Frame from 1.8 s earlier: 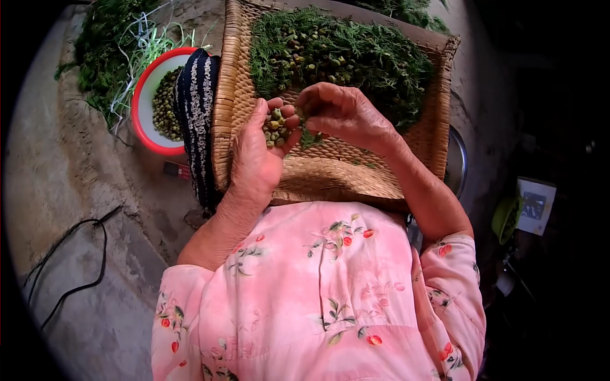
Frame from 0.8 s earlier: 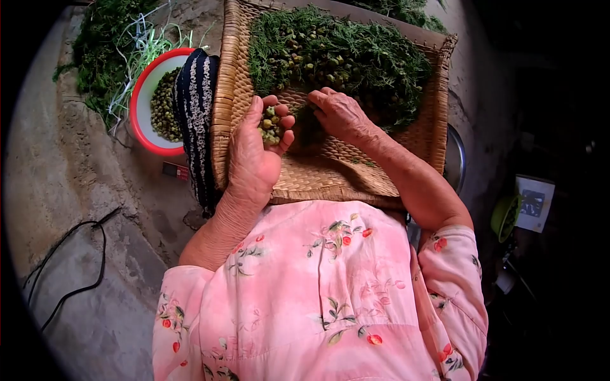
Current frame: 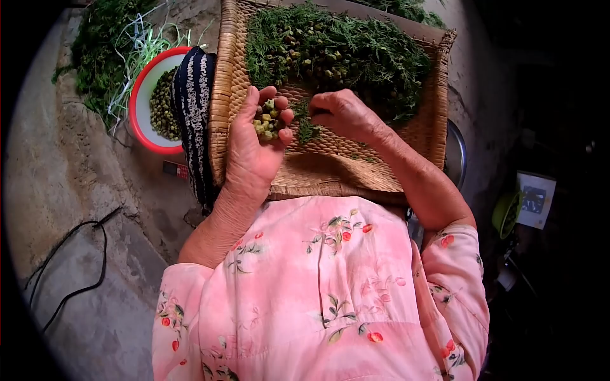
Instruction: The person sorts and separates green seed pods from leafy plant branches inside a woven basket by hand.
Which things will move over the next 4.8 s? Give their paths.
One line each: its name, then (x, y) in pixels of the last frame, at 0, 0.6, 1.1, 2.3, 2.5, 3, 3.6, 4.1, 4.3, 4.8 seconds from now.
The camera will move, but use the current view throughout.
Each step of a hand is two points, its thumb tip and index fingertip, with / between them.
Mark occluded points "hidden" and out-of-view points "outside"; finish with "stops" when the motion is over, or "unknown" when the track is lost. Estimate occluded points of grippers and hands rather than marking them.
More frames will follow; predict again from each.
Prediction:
handful of green seed pods: (267, 120) (259, 117) (273, 119) (263, 122) (265, 122) (275, 123) (273, 123) (282, 132) (282, 129) (272, 124)
left hand: (251, 91)/(270, 92) (241, 87)/(261, 86) (252, 87)/(274, 90) (249, 91)/(265, 94) (251, 93)/(267, 95) (252, 90)/(280, 94) (250, 90)/(279, 93) (260, 86)/(292, 98) (265, 88)/(292, 98) (255, 88)/(278, 92)
right hand: (316, 121)/(316, 111) (288, 123)/(283, 119) (304, 89)/(294, 76) (328, 98)/(327, 92) (321, 83)/(322, 70) (315, 78)/(309, 71) (307, 78)/(305, 68) (283, 106)/(280, 98) (295, 96)/(290, 92) (335, 101)/(334, 94)

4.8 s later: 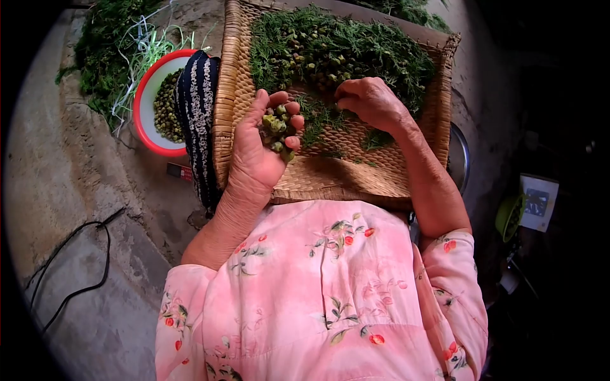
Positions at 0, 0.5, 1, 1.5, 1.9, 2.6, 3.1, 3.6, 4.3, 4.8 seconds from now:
handful of green seed pods: (276, 129) (282, 133) (278, 130) (273, 128) (275, 132) (272, 129) (270, 129) (270, 129) (275, 134) (270, 118)
left hand: (260, 93)/(282, 97) (253, 92)/(288, 100) (254, 92)/(284, 94) (251, 93)/(275, 94) (255, 93)/(278, 99) (254, 93)/(275, 94) (253, 93)/(272, 95) (251, 92)/(271, 95) (261, 92)/(289, 96) (249, 87)/(266, 87)
right hand: (338, 105)/(338, 98) (328, 92)/(329, 80) (328, 80)/(326, 74) (319, 116)/(317, 107) (316, 99)/(316, 87) (302, 137)/(294, 132) (330, 94)/(320, 82) (320, 110)/(313, 99) (282, 133)/(277, 110) (315, 84)/(293, 84)

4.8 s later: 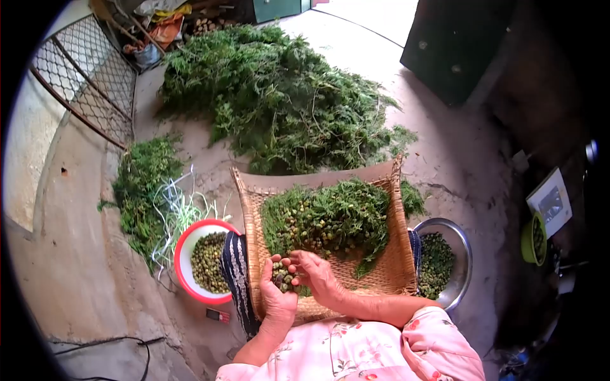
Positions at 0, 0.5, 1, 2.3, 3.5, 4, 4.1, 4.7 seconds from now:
handful of green seed pods: (282, 276) (303, 272) hidden (450, 229) hidden hidden hidden hidden
left hand: (267, 261)/(277, 259) (315, 264)/(309, 259) (320, 269)/(312, 260) (269, 259)/(255, 237) (255, 244)/(239, 227) (242, 231)/(238, 231) (238, 233)/(233, 230) (238, 232)/(230, 233)
right hand: (302, 254)/(292, 255) (300, 278)/(300, 262) (312, 262)/(304, 259) (461, 218)/(454, 220) (346, 230)/(344, 218) (308, 276)/(302, 258) (306, 279)/(299, 265) (311, 274)/(303, 264)

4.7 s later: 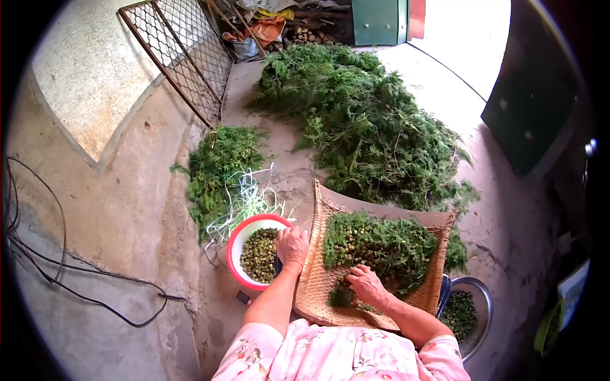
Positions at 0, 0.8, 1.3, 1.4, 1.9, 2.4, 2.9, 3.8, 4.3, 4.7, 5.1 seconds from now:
right hand: (351, 289)/(348, 278) (354, 275)/(355, 262) (361, 278)/(355, 272) (361, 277)/(358, 273) (367, 254)/(364, 251) (358, 266)/(358, 266) (369, 254)/(367, 264) (363, 275)/(364, 270) (368, 260)/(366, 256) (364, 260)/(361, 257) (362, 265)/(359, 258)

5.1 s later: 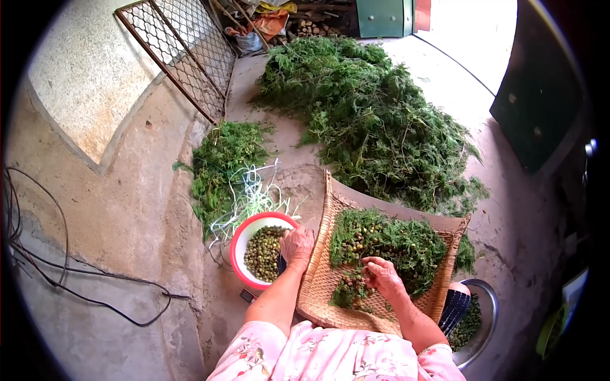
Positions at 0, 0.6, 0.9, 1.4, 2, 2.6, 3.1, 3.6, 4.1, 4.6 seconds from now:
small bunch of green seed pods: (368, 272) (367, 272) (370, 267) (379, 260) (390, 261) (375, 260) (367, 258) (364, 265) (359, 271) hidden
right hand: (368, 268)/(365, 262) (369, 263)/(365, 262) (369, 262)/(367, 258) (392, 244)/(375, 244) (390, 249)/(385, 251) (378, 257)/(376, 252) (365, 260)/(366, 255) (360, 280)/(358, 271) (361, 272)/(359, 266) (354, 276)/(351, 270)

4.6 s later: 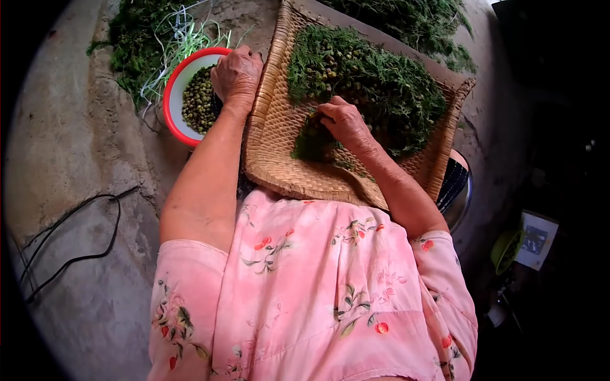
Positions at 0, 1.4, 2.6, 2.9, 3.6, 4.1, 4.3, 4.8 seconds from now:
small bunch of green seed pods: hidden (373, 114) hidden hidden (345, 121) (339, 119) (336, 120) (338, 116)
right hand: (325, 118)/(321, 110) (382, 110)/(376, 96) (354, 119)/(353, 111) (334, 135)/(334, 123) (345, 120)/(342, 112) (342, 120)/(337, 115) (331, 128)/(327, 118) (334, 116)/(332, 114)

